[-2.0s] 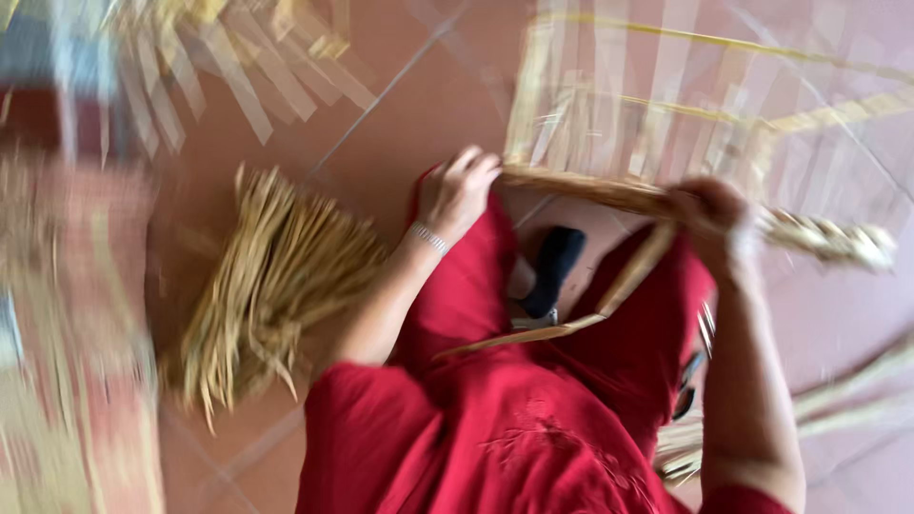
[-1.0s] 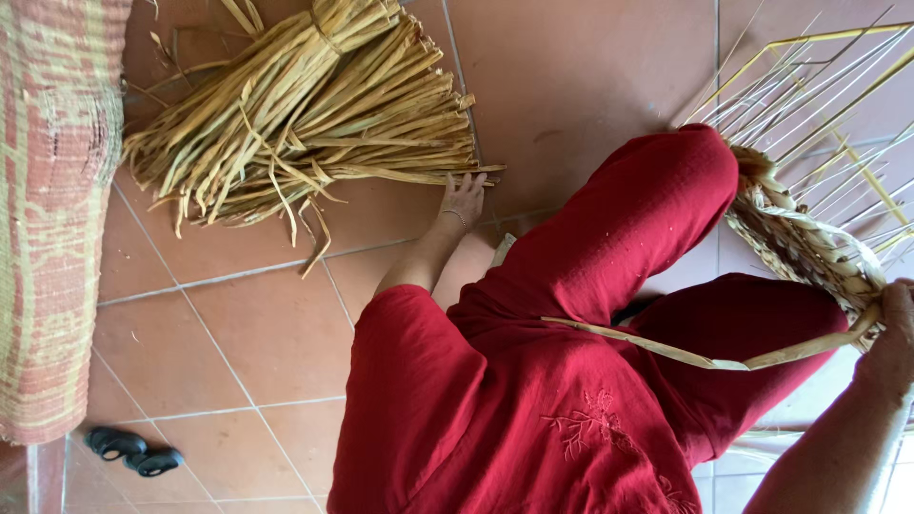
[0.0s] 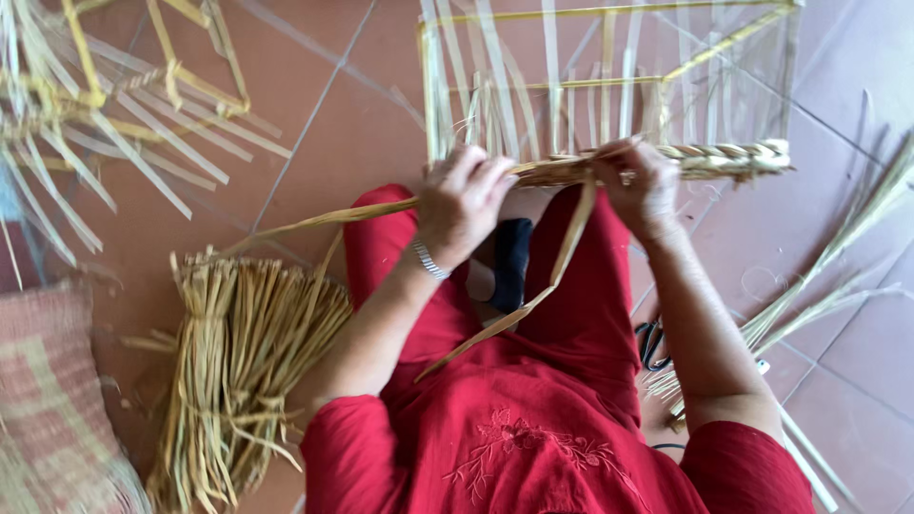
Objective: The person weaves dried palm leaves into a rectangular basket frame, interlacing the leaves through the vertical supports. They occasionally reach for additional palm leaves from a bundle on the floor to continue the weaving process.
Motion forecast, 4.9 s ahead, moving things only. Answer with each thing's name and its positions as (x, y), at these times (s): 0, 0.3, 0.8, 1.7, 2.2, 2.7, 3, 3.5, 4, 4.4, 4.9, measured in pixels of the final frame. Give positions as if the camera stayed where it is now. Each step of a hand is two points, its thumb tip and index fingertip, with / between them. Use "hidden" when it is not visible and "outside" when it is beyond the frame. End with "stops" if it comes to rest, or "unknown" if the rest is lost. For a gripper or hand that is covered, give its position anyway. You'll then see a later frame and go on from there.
rectangular yellow basket frame with woven base: (607, 100) (622, 107) (631, 114) (638, 112) (628, 111) (626, 111) (630, 112) (636, 115) (629, 111) (637, 116) (637, 116)
long bent dried palm leaf: (540, 297) (558, 298) (544, 285) (460, 224) (444, 237) (439, 234) (461, 202) (483, 63) (481, 69) (472, 122) (468, 198)
tapered dried palm leaf: (350, 214) (414, 192) (462, 198) (507, 85) (486, 170) (517, 172) (509, 179) (487, 175) hidden hidden hidden
left hand: (511, 180)/(504, 168) (590, 168)/(584, 163) (586, 224)/(588, 176) (537, 150)/(562, 168) (523, 162)/(521, 167) (505, 166)/(497, 160) (506, 202)/(498, 201) (557, 213)/(557, 206) (527, 145)/(529, 144) (538, 209)/(544, 175) (505, 208)/(503, 182)
right hand: (603, 157)/(605, 156) (606, 181)/(615, 178) (595, 158)/(604, 126) (588, 157)/(590, 153) (572, 164)/(574, 163) (568, 155)/(576, 145) (557, 157)/(554, 145) (563, 165)/(569, 157) (565, 166)/(573, 165) (561, 173)/(558, 164) (559, 179)/(557, 158)

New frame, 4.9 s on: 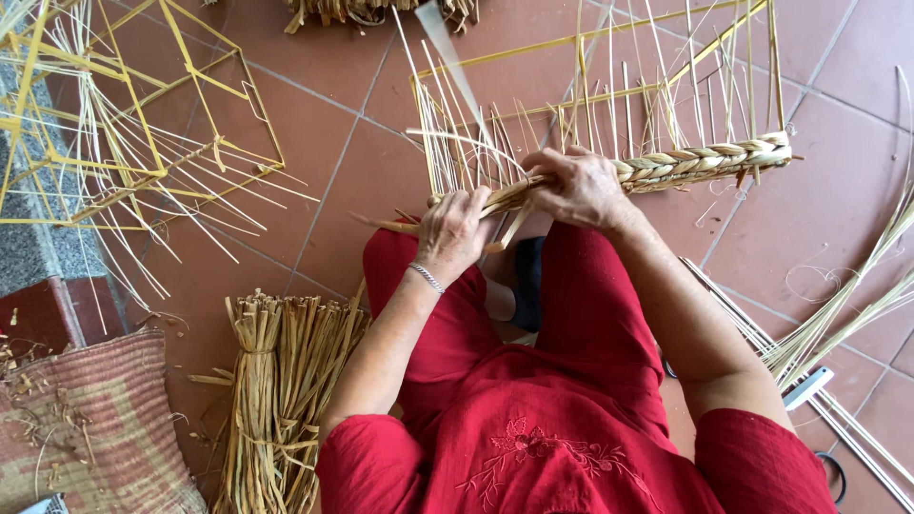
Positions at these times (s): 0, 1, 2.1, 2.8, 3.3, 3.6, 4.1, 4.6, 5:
rectangular yellow basket frame with woven base: (603, 117) (600, 108) (602, 111) (569, 131) (531, 154) (542, 154) (575, 116) stops
slender dried palm leaf: hidden hidden hidden hidden (364, 301) (371, 302) (319, 249) (448, 203) (448, 197)
left hand: (488, 219)/(484, 195) (480, 207)/(472, 206) (468, 183)/(489, 172) (373, 218)/(369, 213) (381, 336)/(382, 324) (395, 306)/(382, 291) (362, 221)/(358, 219) (501, 188)/(493, 186) (511, 186)/(502, 184)
right hand: (533, 187)/(530, 167) (523, 166)/(518, 157) (519, 176)/(513, 171) (530, 174)/(532, 166) (587, 166)/(590, 157) (578, 175)/(578, 169) (531, 175)/(531, 164) (516, 200)/(525, 195) (521, 196)/(527, 192)

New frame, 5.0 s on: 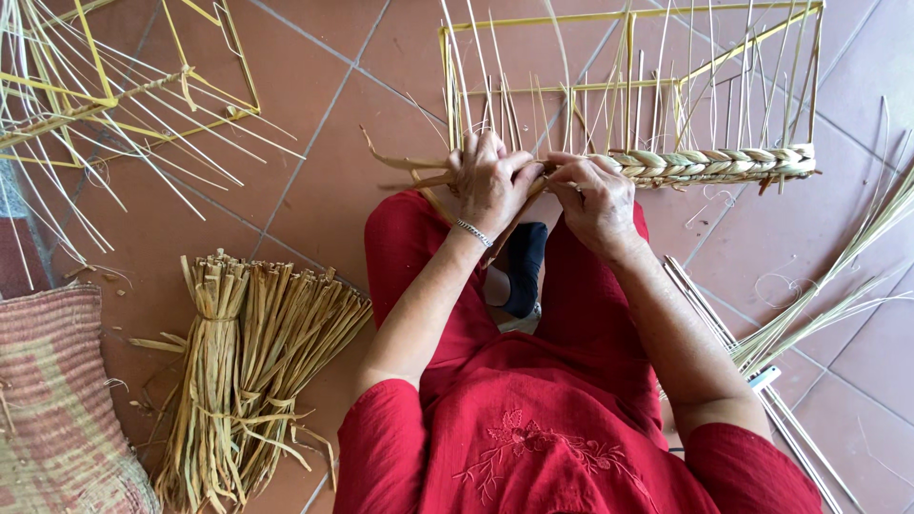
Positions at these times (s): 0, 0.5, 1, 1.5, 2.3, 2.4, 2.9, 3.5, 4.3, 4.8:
slender dried palm leaf: (471, 171) (465, 171) (495, 127) (500, 108) (475, 166) (482, 174) (471, 173) hidden hidden hidden
left hand: (537, 169)/(528, 166) (517, 233)/(498, 200) (503, 153)/(508, 133) (509, 151)/(495, 121) (481, 180)/(475, 148) (479, 178)/(474, 164) (473, 182)/(466, 170) (474, 158)/(469, 138) (499, 191)/(509, 173) (464, 170)/(451, 170)
right hand: (550, 181)/(559, 178) (542, 153)/(543, 131) (537, 163)/(538, 151) (545, 161)/(547, 153) (529, 172)/(530, 161) (529, 158)/(533, 156) (528, 155)/(535, 125) (516, 161)/(519, 151) (506, 164)/(510, 152) (512, 174)/(504, 158)

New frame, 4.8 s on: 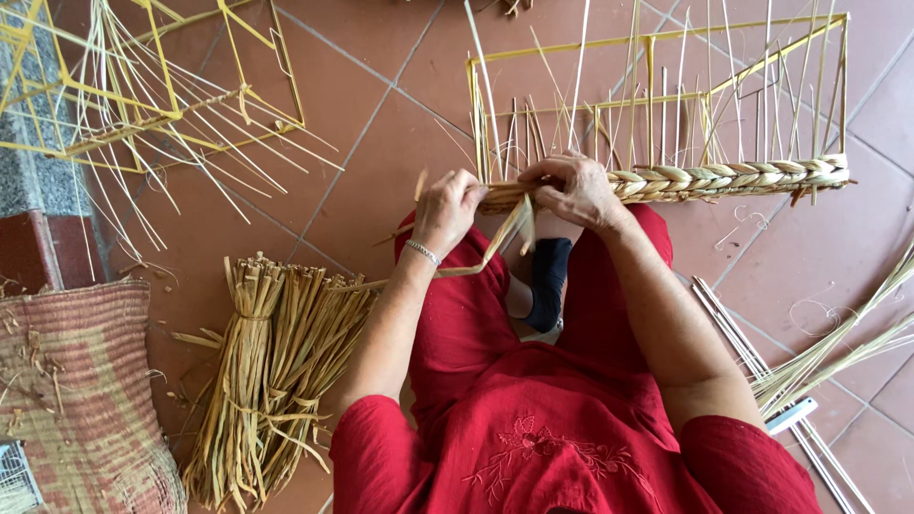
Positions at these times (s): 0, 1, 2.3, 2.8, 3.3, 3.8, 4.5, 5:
rectangular yellow basket frame with woven base: (657, 120) (659, 122) (654, 124) (664, 126) (660, 129) (653, 129) stops
left hand: (486, 188)/(473, 188) (489, 203)/(483, 210) (478, 195)/(472, 191) (485, 214)/(476, 189) (440, 168)/(438, 167) (472, 168)/(478, 164) (466, 155)/(469, 158) (437, 166)/(432, 171)
right hand: (530, 193)/(524, 178) (524, 190)/(513, 173) (510, 183)/(514, 180) (514, 168)/(525, 139) (496, 199)/(493, 180) (487, 169)/(492, 156) (471, 176)/(486, 170) (469, 174)/(487, 163)

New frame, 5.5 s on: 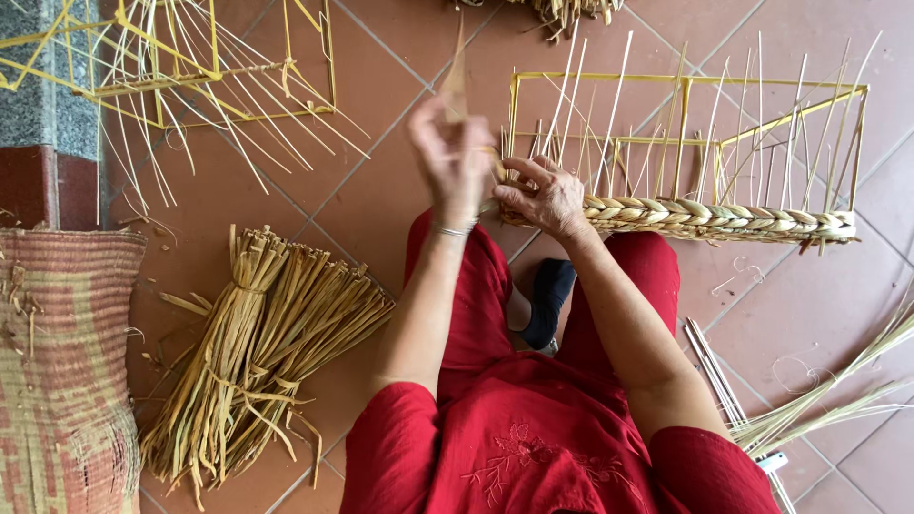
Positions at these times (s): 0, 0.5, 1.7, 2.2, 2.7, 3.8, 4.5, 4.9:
rectangular yellow basket frame with woven base: (683, 164) (686, 159) (684, 167) (666, 164) (653, 173) (663, 177) stops
left hand: (475, 128)/(450, 103) (514, 226)/(482, 189) (520, 193)/(523, 183) (497, 177)/(498, 176) (493, 190)/(503, 164) (512, 186)/(520, 178) (510, 183)/(505, 150) (526, 181)/(532, 180)
right hand: (501, 191)/(512, 163) (527, 163)/(530, 162) (532, 165)/(535, 143) (598, 177)/(609, 176) (580, 295)/(572, 281) (534, 193)/(520, 171) (572, 223)/(589, 230) (559, 266)/(564, 242)

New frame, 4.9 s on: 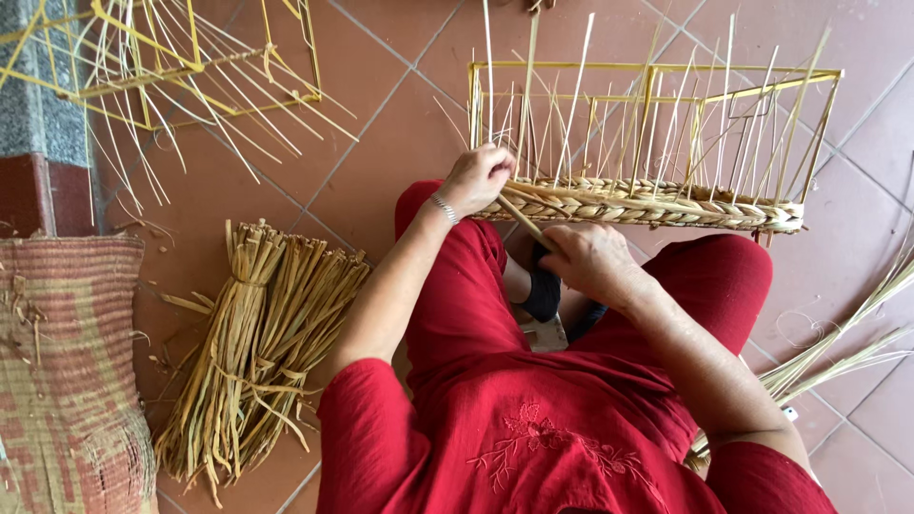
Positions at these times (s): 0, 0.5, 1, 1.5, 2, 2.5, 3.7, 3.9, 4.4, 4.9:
rectangular yellow basket frame with woven base: (646, 157) (642, 159) (651, 157) (644, 155) (644, 157) (650, 155) (643, 152) (640, 155) (619, 154) (570, 153)
tied bundle of dried palm leaves: (269, 350) (269, 350) (269, 350) (269, 350) (269, 350) (269, 350) (269, 350) (260, 343) (311, 270) (334, 260)
left hand: (504, 167)/(510, 166) (524, 188)/(506, 189) (508, 182)/(506, 178) (520, 168)/(532, 170) (535, 214)/(531, 192) (528, 195)/(523, 195) (356, 298)/(350, 295) (327, 257)/(328, 259) (338, 213)/(320, 198) (378, 279)/(380, 283)
right hand: (539, 256)/(542, 231) (574, 169)/(582, 183) (539, 182)/(559, 172) (551, 210)/(554, 200) (550, 183)/(556, 183) (547, 186)/(573, 190) (582, 198)/(597, 190) (589, 199)/(599, 177) (560, 207)/(558, 184) (576, 207)/(585, 185)

